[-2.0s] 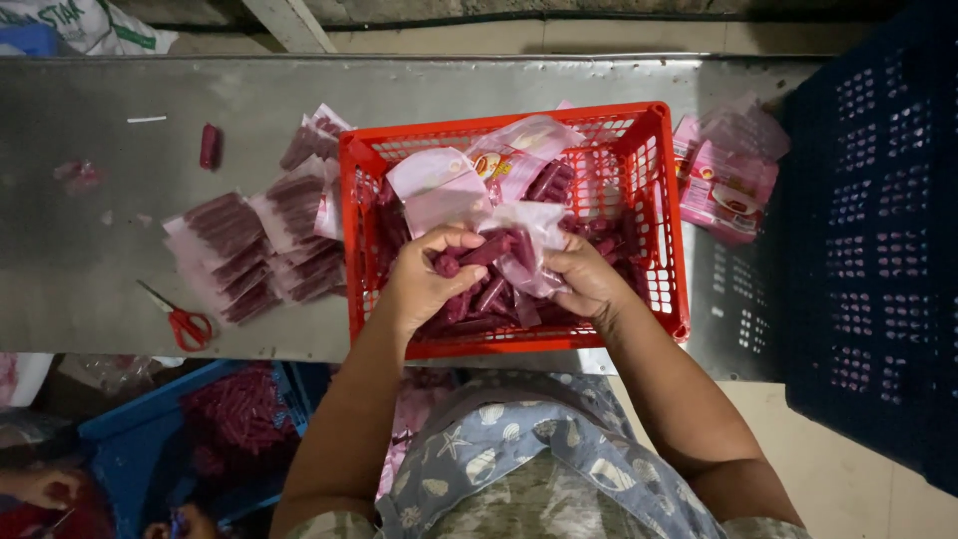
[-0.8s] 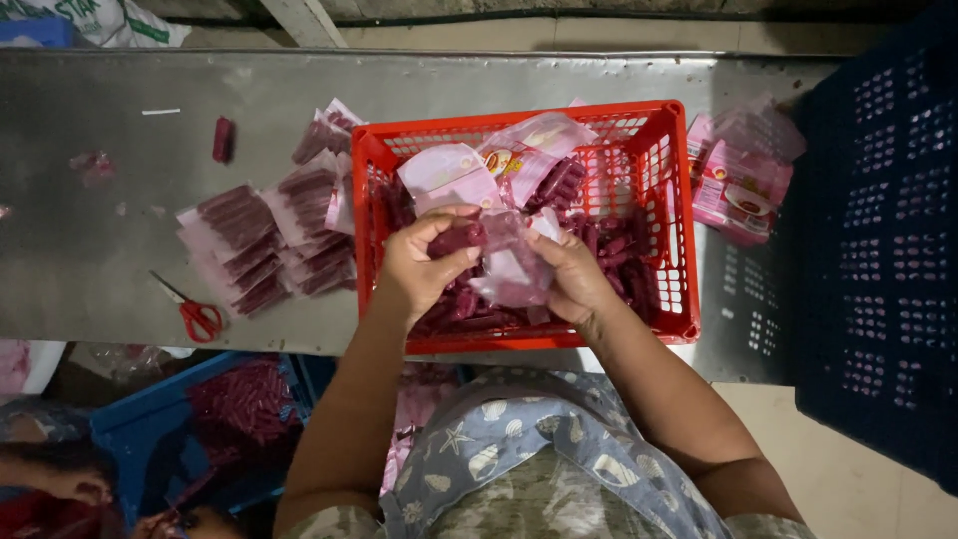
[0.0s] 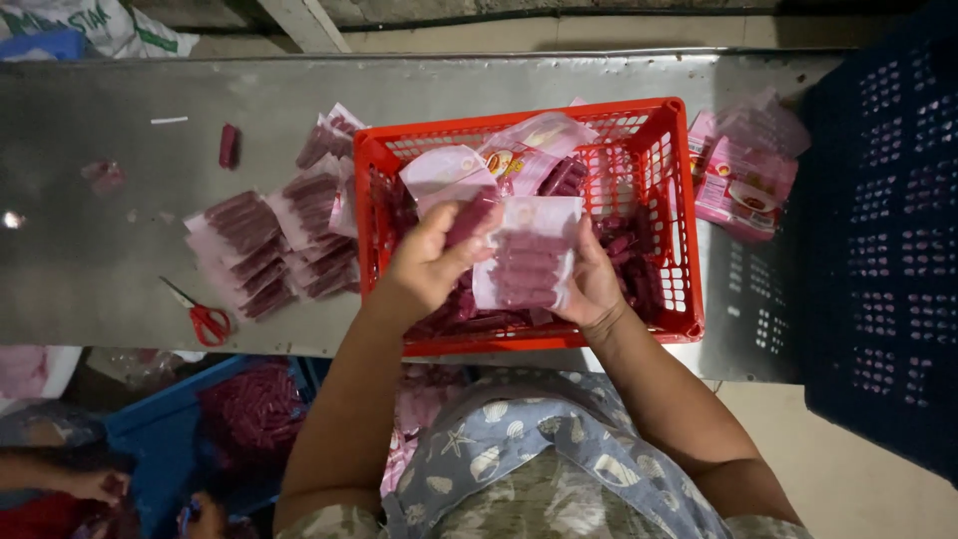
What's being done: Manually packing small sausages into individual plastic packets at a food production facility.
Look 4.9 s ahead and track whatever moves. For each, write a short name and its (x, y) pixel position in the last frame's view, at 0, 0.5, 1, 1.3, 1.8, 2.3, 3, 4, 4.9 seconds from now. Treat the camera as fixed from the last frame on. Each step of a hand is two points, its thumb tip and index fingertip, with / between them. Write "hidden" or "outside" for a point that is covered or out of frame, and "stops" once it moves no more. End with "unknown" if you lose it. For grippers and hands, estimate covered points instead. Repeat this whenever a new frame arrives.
pink and clear plastic packet: (527, 253) (531, 243) (515, 253) (509, 254) (233, 226) (247, 217) (239, 229) stops
pink and clear plastic packet: (533, 150) (533, 150) (533, 150) (533, 150) (533, 150) (529, 148) (513, 154) (628, 177) (708, 192)
handful of small red sausages: (512, 255) (515, 254) (517, 256) (509, 257) (233, 223) (250, 217) (245, 228) stops
left hand: (482, 242)/(482, 209) (453, 270)/(446, 234) (456, 218)/(443, 201) (506, 240)/(472, 223) (274, 231)/(274, 243) (242, 246)/(214, 230) (436, 218)/(422, 195) (627, 197)/(612, 173) (552, 239)/(549, 222)
right hand: (588, 218)/(519, 228) (595, 210)/(520, 218) (536, 239)/(525, 224) (537, 233)/(497, 238) (548, 230)/(538, 223) (541, 166)/(550, 167) (536, 164)/(543, 156) (637, 161)/(639, 182) (754, 196)/(756, 192)

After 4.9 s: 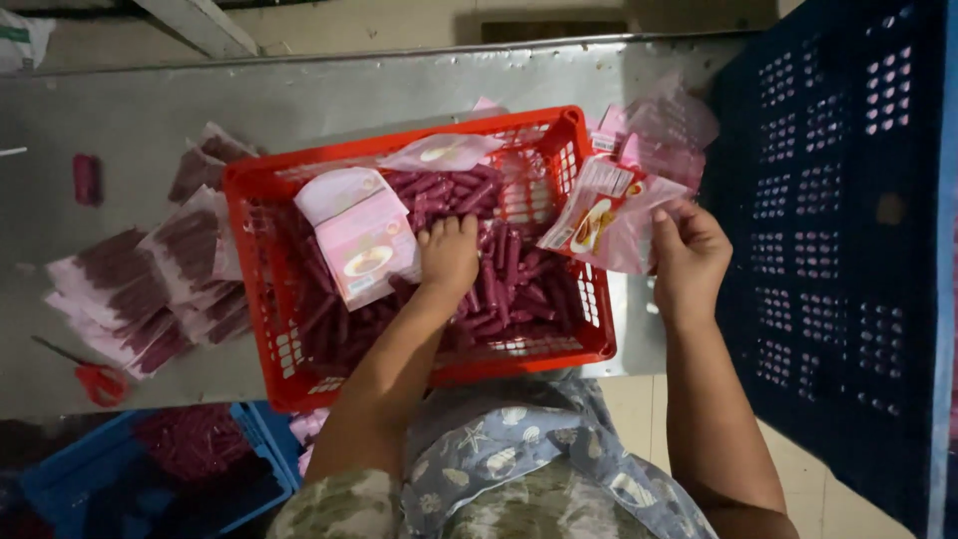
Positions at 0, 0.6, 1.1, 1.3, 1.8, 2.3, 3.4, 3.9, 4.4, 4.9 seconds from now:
pink and clear plastic packet: (611, 214) (616, 206) (517, 230) (473, 244) (430, 278) (427, 280) (437, 279) (437, 297) (435, 327) (433, 325)
handful of small red sausages: hidden (475, 239) (457, 266) (443, 296) (405, 303) (419, 293) (428, 280) (424, 302) (416, 326) (412, 328)
left hand: (473, 250)/(468, 232) (477, 253)/(476, 233) (471, 277)/(472, 243) (452, 306)/(477, 251) (439, 313)/(430, 290) (439, 304)/(431, 265) (447, 288)/(449, 247) (446, 331)/(440, 252) (420, 344)/(431, 272) (436, 346)/(427, 305)
right hand: (658, 210)/(661, 206) (654, 205)/(658, 183) (512, 211)/(505, 195) (474, 227)/(472, 223) (429, 253)/(434, 266) (436, 259)/(432, 265) (456, 263)/(459, 241) (452, 282)/(448, 259) (448, 312)/(450, 292) (462, 292)/(459, 286)

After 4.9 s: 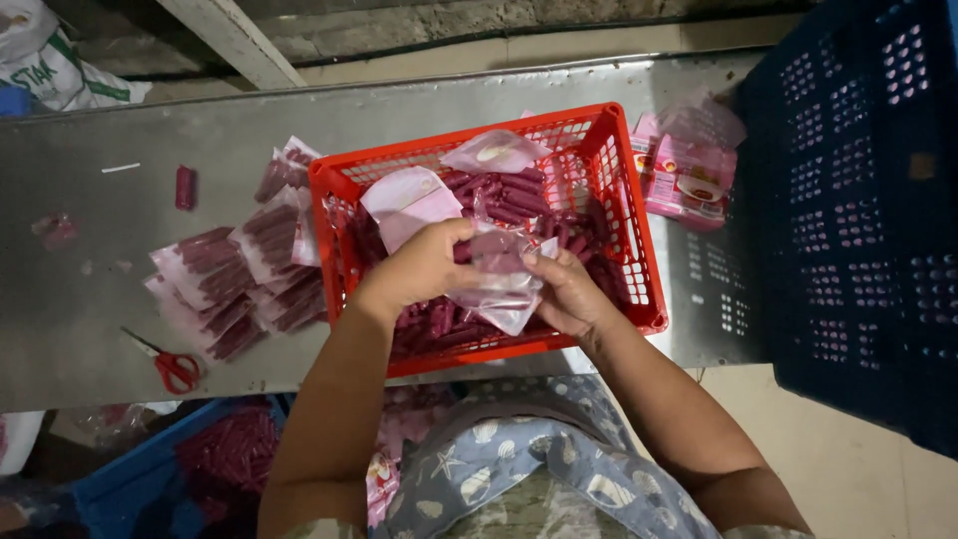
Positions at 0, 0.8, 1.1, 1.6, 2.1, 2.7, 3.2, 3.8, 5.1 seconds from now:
pink and clear plastic packet: (503, 277) (503, 265) (519, 262) (519, 246) (519, 263) (205, 248) (195, 254) stops
pink and clear plastic packet: (495, 151) (495, 151) (495, 151) (495, 151) (495, 151) (495, 151) (479, 194) (488, 193) (629, 177)
handful of small red sausages: (491, 265) (499, 265) (514, 254) (517, 254) (518, 271) (215, 250) (205, 255) stops
left hand: (508, 291)/(498, 257) (479, 234)/(480, 200) (500, 259)/(497, 229) (458, 201)/(459, 172) (533, 231)/(510, 223) (142, 235)/(162, 248) (197, 271)/(144, 262) (432, 233)/(432, 216) (600, 208)/(585, 175)
right hand: (522, 263)/(519, 258) (553, 238)/(505, 233) (570, 225)/(505, 212) (569, 220)/(532, 190) (556, 231)/(499, 223) (570, 207)/(559, 207) (507, 205)/(522, 179) (510, 199)/(518, 208) (659, 188)/(665, 188)

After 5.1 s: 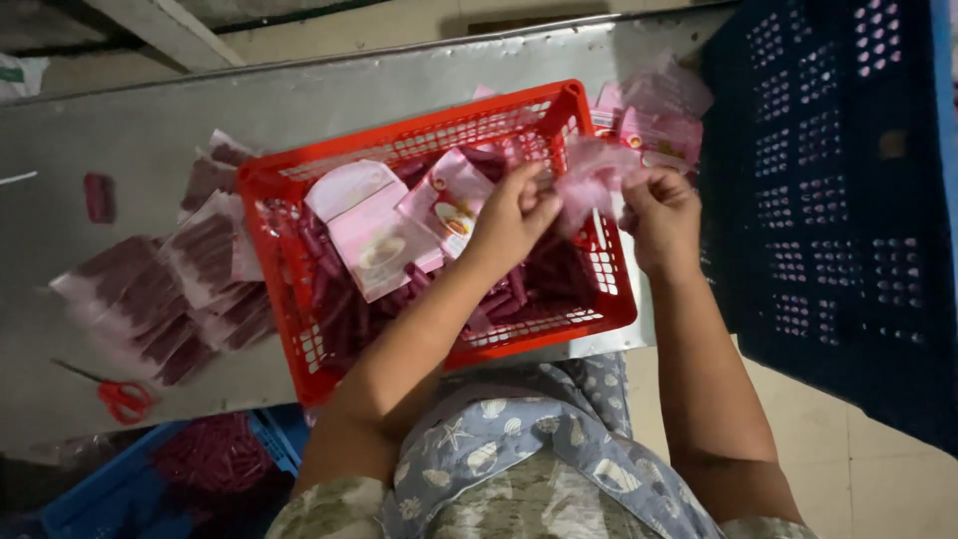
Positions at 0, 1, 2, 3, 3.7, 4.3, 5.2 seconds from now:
pink and clear plastic packet: (593, 183) (691, 141) (483, 257) (477, 260) (465, 261) (457, 263) (473, 241)
handful of small red sausages: hidden (497, 214) (442, 222) (462, 271) (451, 271) (455, 267) (466, 242)
left hand: (564, 205)/(546, 169) (512, 225)/(504, 209) (466, 225)/(445, 209) (466, 310)/(467, 259) (464, 279)/(450, 238) (455, 260)/(459, 250) (431, 229)/(442, 206)
right hand: (625, 177)/(631, 178) (716, 168)/(748, 133) (467, 227)/(472, 243) (474, 225)/(472, 239) (477, 241)/(463, 233) (453, 252)/(444, 253) (470, 251)/(463, 210)

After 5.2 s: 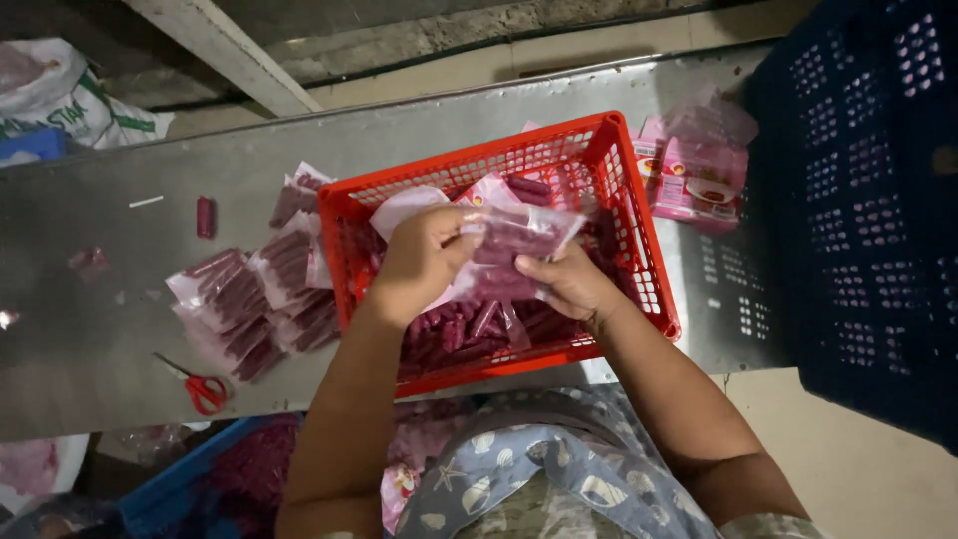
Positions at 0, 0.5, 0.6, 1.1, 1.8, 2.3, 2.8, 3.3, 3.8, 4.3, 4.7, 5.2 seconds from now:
pink and clear plastic packet: (516, 252) (512, 237) (508, 250) (240, 259) (221, 282) stops
pink and clear plastic packet: (488, 195) (488, 195) (488, 195) (488, 195) (471, 221) (472, 224) (588, 179) (667, 216) (663, 220) (633, 190) (549, 226) (479, 247)
handful of small red sausages: (510, 255) (509, 249) (505, 262) (243, 261) (226, 279) stops
handful of small red sausages: hidden hidden hidden hidden hidden hidden hidden hidden (551, 268) (531, 278) (515, 280) (498, 290)
left hand: (479, 237)/(490, 218) (496, 235)/(461, 206) (505, 237)/(482, 239) (235, 259)/(247, 269) (248, 288)/(216, 273) (503, 247)/(487, 232) (591, 218)/(578, 196) (575, 281)/(542, 260) (560, 278)/(551, 249) (543, 265)/(541, 240) (527, 280)/(539, 228) (508, 284)/(516, 251)
right hand: (514, 260)/(509, 225) (537, 220)/(517, 219) (532, 233)/(510, 232) (552, 221)/(553, 220) (519, 222)/(520, 218) (505, 230)/(512, 233) (642, 187)/(644, 179) (716, 210)/(720, 200) (699, 215)/(706, 211) (691, 187)/(689, 178) (581, 234)/(576, 224) (521, 244)/(516, 240)

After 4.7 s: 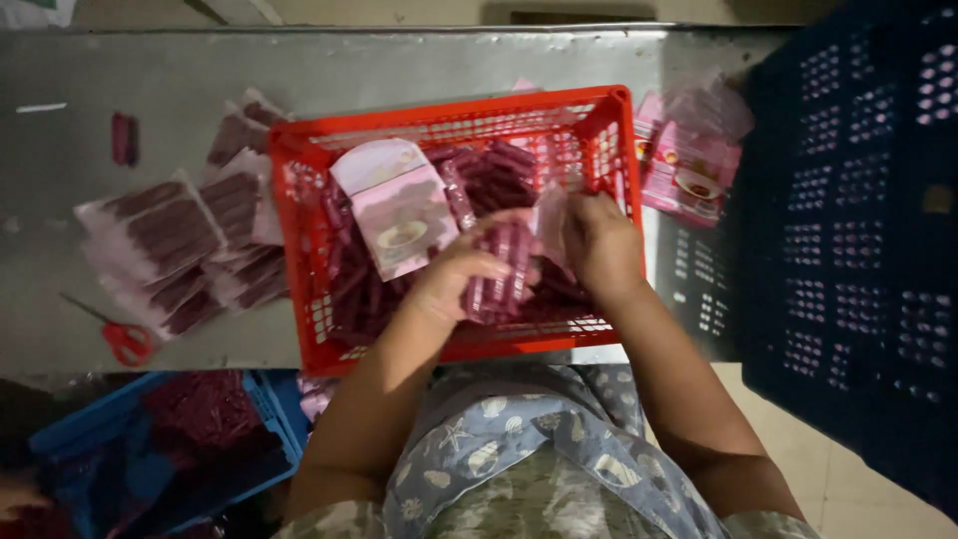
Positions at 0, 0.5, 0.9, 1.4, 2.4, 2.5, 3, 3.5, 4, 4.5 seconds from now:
pink and clear plastic packet: (551, 225) (494, 241) (487, 261) (483, 267) (481, 262) (478, 259) (481, 244) (491, 236) (482, 257) (479, 259)
handful of small red sausages: (498, 269) (477, 275) (485, 270) (480, 278) (486, 266) (482, 264) (480, 249) (479, 240) (467, 253) (477, 250)
left hand: (512, 273)/(530, 214) (490, 273)/(502, 234) (490, 282)/(486, 231) (491, 295)/(496, 250) (471, 254)/(499, 228) (484, 246)/(516, 220) (471, 321)/(487, 195) (487, 281)/(479, 210) (463, 282)/(471, 210) (446, 263)/(461, 227)
right hand: (570, 220)/(567, 209) (508, 228)/(503, 223) (497, 248)/(488, 242) (495, 254)/(485, 248) (494, 277)/(471, 224) (488, 269)/(469, 240) (500, 236)/(488, 223) (509, 231)/(501, 227) (506, 264)/(501, 256) (483, 257)/(475, 223)

